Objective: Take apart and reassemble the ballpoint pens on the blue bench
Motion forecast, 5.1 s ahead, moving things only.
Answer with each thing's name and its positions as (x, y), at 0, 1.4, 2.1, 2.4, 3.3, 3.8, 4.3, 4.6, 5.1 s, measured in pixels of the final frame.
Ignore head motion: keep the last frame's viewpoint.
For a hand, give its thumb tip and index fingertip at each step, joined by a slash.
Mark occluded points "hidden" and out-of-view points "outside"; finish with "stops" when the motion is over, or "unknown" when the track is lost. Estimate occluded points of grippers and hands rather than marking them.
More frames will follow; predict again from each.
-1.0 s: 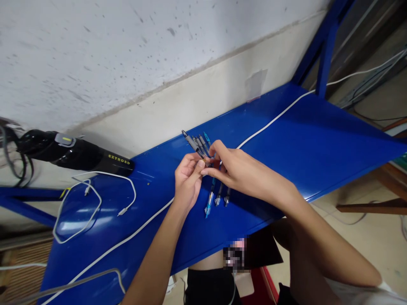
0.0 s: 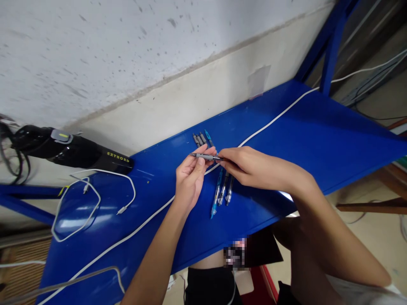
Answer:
grey-grip ballpoint pen: (215, 158) (216, 160) (213, 163) (216, 161) (212, 154) (211, 156) (209, 161) (210, 162) (206, 161)
left hand: (204, 158)/(206, 146) (212, 161)/(210, 156) (210, 160)/(207, 162) (213, 160)/(213, 161) (191, 151)/(195, 154) (200, 154)/(203, 154) (214, 163)/(208, 158) (215, 164)/(210, 159) (210, 162)/(206, 157)
right hand: (221, 166)/(220, 172) (219, 165)/(224, 166) (218, 165)/(220, 170) (221, 163)/(223, 167) (232, 154)/(227, 156) (228, 157)/(224, 160) (217, 163)/(218, 162) (214, 163)/(217, 167) (215, 163)/(215, 165)

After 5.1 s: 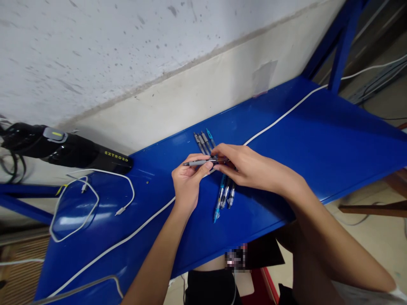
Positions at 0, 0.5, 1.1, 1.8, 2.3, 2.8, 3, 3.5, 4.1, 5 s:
grey-grip ballpoint pen: (209, 162) (208, 161) (207, 161) (205, 161) (204, 162) (259, 119) (267, 130) (275, 134) (278, 133) (243, 177)
grey-grip ballpoint pen: (200, 145) (200, 145) (200, 145) (200, 145) (200, 145) (200, 145) (200, 145) (198, 151) (185, 147) (198, 152)
left hand: (213, 163)/(208, 158) (212, 162)/(207, 159) (211, 162)/(206, 159) (207, 160)/(205, 158) (204, 162)/(208, 161) (200, 155)/(202, 147) (208, 161)/(210, 152) (200, 161)/(200, 159) (188, 156)/(188, 144) (212, 161)/(207, 160)
right hand: (218, 164)/(218, 167) (217, 165)/(221, 170) (217, 166)/(218, 168) (216, 167)/(222, 174) (214, 165)/(223, 172) (265, 92)/(259, 112) (293, 85)/(283, 118) (298, 103)/(295, 127) (303, 86)/(280, 123) (236, 199)/(244, 194)

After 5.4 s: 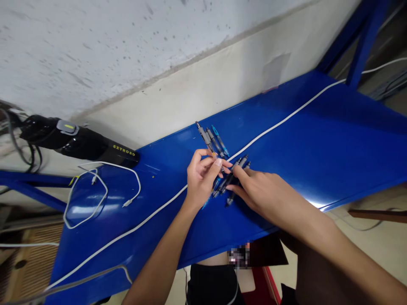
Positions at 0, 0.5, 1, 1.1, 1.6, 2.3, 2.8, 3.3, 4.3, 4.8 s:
grey-grip ballpoint pen: (209, 146) (205, 148) (230, 150) (226, 146) (208, 155) (214, 151) (216, 150) (216, 153) (211, 148) (211, 150)
left hand: (222, 159)/(214, 158) (227, 160)/(216, 160) (239, 173)/(228, 160) (221, 162)/(217, 145) (205, 151)/(206, 151) (207, 152)/(203, 144) (212, 153)/(202, 144) (210, 152)/(207, 152) (193, 145)/(194, 149) (197, 146)/(197, 150)
right hand: (231, 185)/(233, 176) (231, 172)/(236, 167) (232, 161)/(237, 169) (231, 160)/(235, 167) (219, 157)/(224, 165) (221, 155)/(225, 163) (225, 155)/(222, 155) (225, 153)/(223, 156) (228, 146)/(220, 147) (226, 148)/(222, 148)

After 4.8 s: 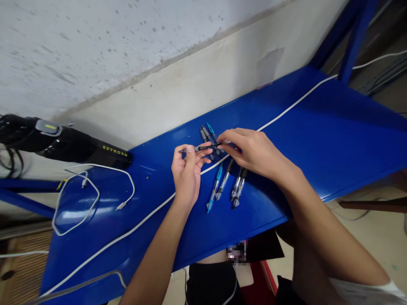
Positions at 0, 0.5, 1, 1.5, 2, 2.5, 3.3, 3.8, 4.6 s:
grey-grip ballpoint pen: (207, 148) (210, 149) (211, 152) (210, 153) (210, 152) (208, 151) (206, 153) (246, 129) (286, 126)
left hand: (192, 144)/(193, 149) (199, 146)/(198, 149) (213, 154)/(206, 148) (211, 153)/(207, 149) (210, 152)/(208, 148) (209, 152)/(206, 149) (205, 151)/(204, 149) (198, 151)/(203, 145) (209, 155)/(207, 153)
right hand: (223, 146)/(218, 146) (218, 153)/(220, 149) (218, 153)/(216, 156) (217, 156)/(216, 156) (217, 154)/(220, 162) (216, 154)/(219, 158) (214, 154)/(219, 158) (240, 118)/(242, 125) (296, 92)/(280, 126)

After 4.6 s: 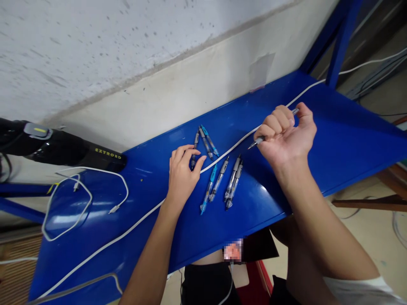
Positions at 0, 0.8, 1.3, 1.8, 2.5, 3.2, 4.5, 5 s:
grey-grip ballpoint pen: (273, 129) (266, 120) (257, 147) (251, 162) (244, 178) (236, 182) (241, 183) (241, 183)
grey-grip ballpoint pen: (195, 147) (193, 150) (191, 152) (190, 147) (204, 151) (211, 161) (205, 157) (212, 157)
left hand: (202, 157)/(201, 155) (193, 156)/(193, 152) (194, 159)/(193, 150) (192, 153)/(186, 142) (209, 160)/(207, 151) (219, 165)/(220, 165) (211, 161)/(209, 157) (201, 155)/(205, 146)
right hand: (281, 98)/(269, 129) (296, 63)/(269, 109) unknown

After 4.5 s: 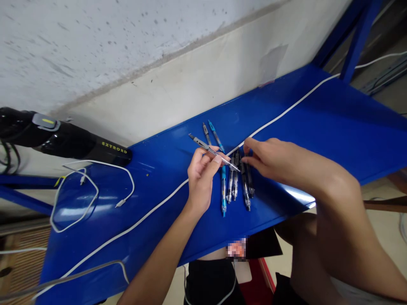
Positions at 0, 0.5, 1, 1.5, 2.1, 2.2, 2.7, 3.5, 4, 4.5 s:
grey-grip ballpoint pen: (214, 152) (222, 152) (225, 152) (224, 149) (224, 150) (225, 151) (222, 152) (219, 147) (221, 152) (220, 153)
left hand: (220, 157)/(218, 152) (211, 150)/(214, 141) (207, 147)/(205, 147) (208, 148)/(205, 145) (216, 151)/(213, 148) (215, 151)/(213, 151) (199, 143)/(203, 163) (197, 142)/(199, 150) (206, 147)/(206, 152) (219, 153)/(208, 152)
right hand: (245, 157)/(248, 156) (227, 156)/(238, 168) (230, 155)/(237, 166) (228, 153)/(232, 160) (230, 152)/(234, 158) (232, 153)/(232, 154) (231, 155)/(227, 153) (238, 150)/(232, 146) (231, 155)/(231, 151) (227, 156)/(229, 158)

